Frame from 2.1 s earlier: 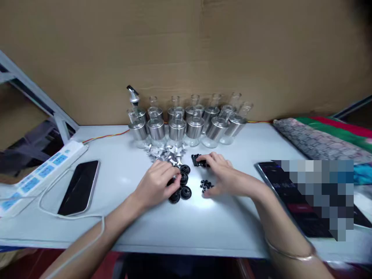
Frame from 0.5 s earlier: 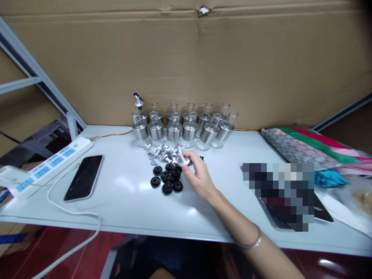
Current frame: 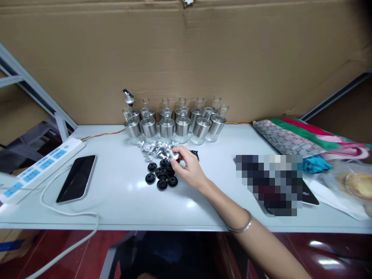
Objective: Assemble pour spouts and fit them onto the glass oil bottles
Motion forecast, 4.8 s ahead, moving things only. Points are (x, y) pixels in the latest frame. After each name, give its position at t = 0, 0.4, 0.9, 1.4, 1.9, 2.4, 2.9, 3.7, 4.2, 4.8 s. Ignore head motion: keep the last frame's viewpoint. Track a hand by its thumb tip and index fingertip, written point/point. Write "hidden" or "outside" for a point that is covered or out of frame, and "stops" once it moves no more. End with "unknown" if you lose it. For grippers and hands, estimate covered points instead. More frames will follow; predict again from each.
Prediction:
silver pour spout body: (173, 157) (175, 158) (172, 166) (166, 168) (165, 170) (162, 164) (161, 165) (156, 173) (155, 174) (158, 158)
black ribbed rubber stopper: hidden hidden hidden hidden hidden hidden (169, 163) (166, 174) (161, 175) hidden
right hand: (171, 160)/(170, 156) (173, 161)/(172, 161) (174, 156)/(170, 166) (166, 161)/(166, 168) (168, 158)/(170, 175) (165, 160)/(169, 166) (165, 166)/(169, 164) (165, 176)/(166, 179) (164, 177)/(159, 182) (160, 157)/(164, 162)

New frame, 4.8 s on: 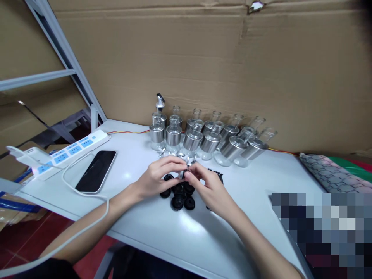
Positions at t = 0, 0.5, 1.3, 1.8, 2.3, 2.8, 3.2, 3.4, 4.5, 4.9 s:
silver pour spout body: (181, 174) (181, 178) (181, 185) (180, 181) (177, 179) (176, 181) (174, 181) (173, 181) (174, 177) (175, 175)
black ribbed rubber stopper: hidden hidden (189, 185) (187, 181) (185, 180) (185, 183) (184, 184) (183, 184) (183, 178) (184, 175)
left hand: (183, 178)/(187, 171) (184, 183)/(191, 180) (185, 189)/(188, 179) (187, 187)/(186, 173) (185, 191)/(185, 173) (183, 194)/(183, 176) (182, 195)/(180, 178) (182, 194)/(180, 178) (184, 188)/(182, 172) (186, 185)/(183, 169)
right hand: (184, 174)/(186, 180) (189, 182)/(187, 181) (190, 185)/(186, 183) (188, 184)/(187, 186) (188, 185)/(186, 188) (189, 189)/(185, 193) (189, 189)/(183, 193) (190, 189)/(183, 195) (198, 181)/(199, 178) (198, 177)/(195, 178)

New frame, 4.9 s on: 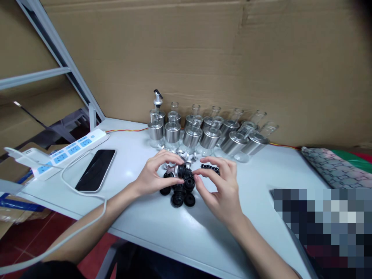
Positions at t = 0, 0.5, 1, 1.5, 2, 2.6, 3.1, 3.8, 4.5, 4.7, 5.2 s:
silver pour spout body: (174, 172) (176, 175) (175, 175) (174, 174) (170, 157) (170, 157) hidden hidden hidden hidden hidden
black ribbed rubber stopper: (183, 172) (185, 175) (185, 176) (185, 176) (205, 166) (203, 166) (199, 170) (193, 179) stops
left hand: (185, 183)/(181, 166) (183, 180)/(185, 170) (182, 184)/(185, 168) (178, 178)/(180, 166) (173, 161)/(174, 150) (170, 159)/(174, 154) (166, 157)/(169, 152) (172, 159)/(175, 153) (169, 159)/(174, 153) (172, 164)/(175, 160) (176, 183)/(176, 183)
right hand: (198, 174)/(194, 175) (194, 174)/(193, 178) (195, 176)/(194, 180) (200, 176)/(199, 179) (214, 164)/(212, 168) (213, 164)/(211, 168) (207, 168)/(206, 171) (186, 173)/(184, 175) (195, 170)/(187, 174) (195, 169)/(189, 173) (198, 167)/(193, 170)

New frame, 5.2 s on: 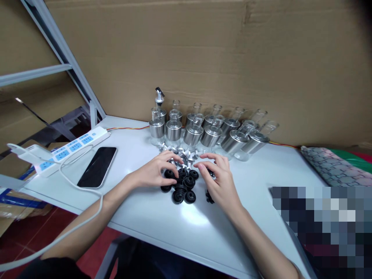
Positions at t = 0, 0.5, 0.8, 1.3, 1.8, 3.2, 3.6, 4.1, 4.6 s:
left hand: (177, 180)/(177, 180) (175, 180)/(178, 177) (176, 179)/(177, 178) (178, 181)/(180, 182) (176, 179)/(178, 180) (176, 178)/(179, 179) (176, 176)/(180, 179) (168, 168)/(174, 170) (160, 154)/(165, 154)
right hand: (199, 164)/(193, 168) (198, 165)/(193, 168) (197, 166)/(193, 169) (198, 165)/(195, 170) (197, 172)/(192, 173) (195, 173)/(191, 173) (194, 173)/(190, 173) (195, 173)/(189, 173) (197, 167)/(191, 166)

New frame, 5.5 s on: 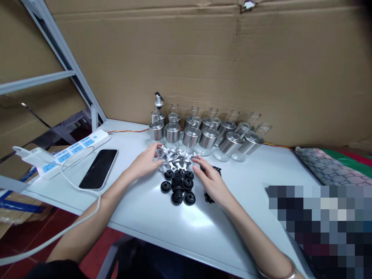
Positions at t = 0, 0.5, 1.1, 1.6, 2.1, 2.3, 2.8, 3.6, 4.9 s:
glass oil bottle with steel sleeve: (159, 119) (159, 119) (159, 122) (118, 94) (197, 174) (206, 183) (205, 197) (219, 206) (207, 200)
assembled silver pour spout with black lever: (159, 100) (159, 100) (158, 100) (66, 55) (211, 127) (220, 135) (216, 135) (212, 134) (193, 141)
left hand: (161, 161)/(164, 148) (155, 134)/(152, 126) (162, 108)/(159, 104) (100, 50)/(92, 63) (243, 143)/(216, 140) (252, 154)/(226, 148) (254, 159)/(225, 155) (241, 142)/(220, 148) (207, 170)/(209, 163)
right hand: (192, 165)/(189, 160) (194, 164)/(188, 163) (199, 162)/(192, 161) (204, 165)/(201, 156) (181, 185)/(189, 159) (183, 191)/(190, 170) (202, 223)/(182, 193) (233, 210)/(195, 208) (212, 197)/(179, 196)

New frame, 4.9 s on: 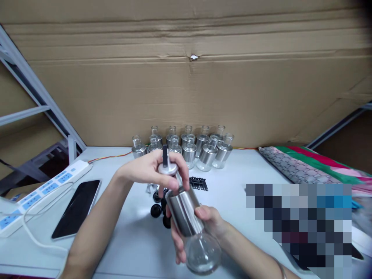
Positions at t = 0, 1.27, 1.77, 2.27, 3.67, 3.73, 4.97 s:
glass oil bottle with steel sleeve: (188, 216) (120, 147) (124, 144) hidden hidden hidden (143, 144)
assembled silver pour spout with black lever: (167, 164) (99, 122) (109, 123) hidden (148, 136) (148, 136) (173, 174)
left hand: (183, 187)/(187, 180) (116, 127)/(110, 128) (119, 127)/(115, 129) unknown
right hand: (196, 211)/(168, 218) (202, 170)/(197, 170) (201, 171)/(196, 170) (201, 171)/(197, 170) (200, 171)/(196, 171) (200, 171)/(196, 171) (189, 174)/(189, 176)

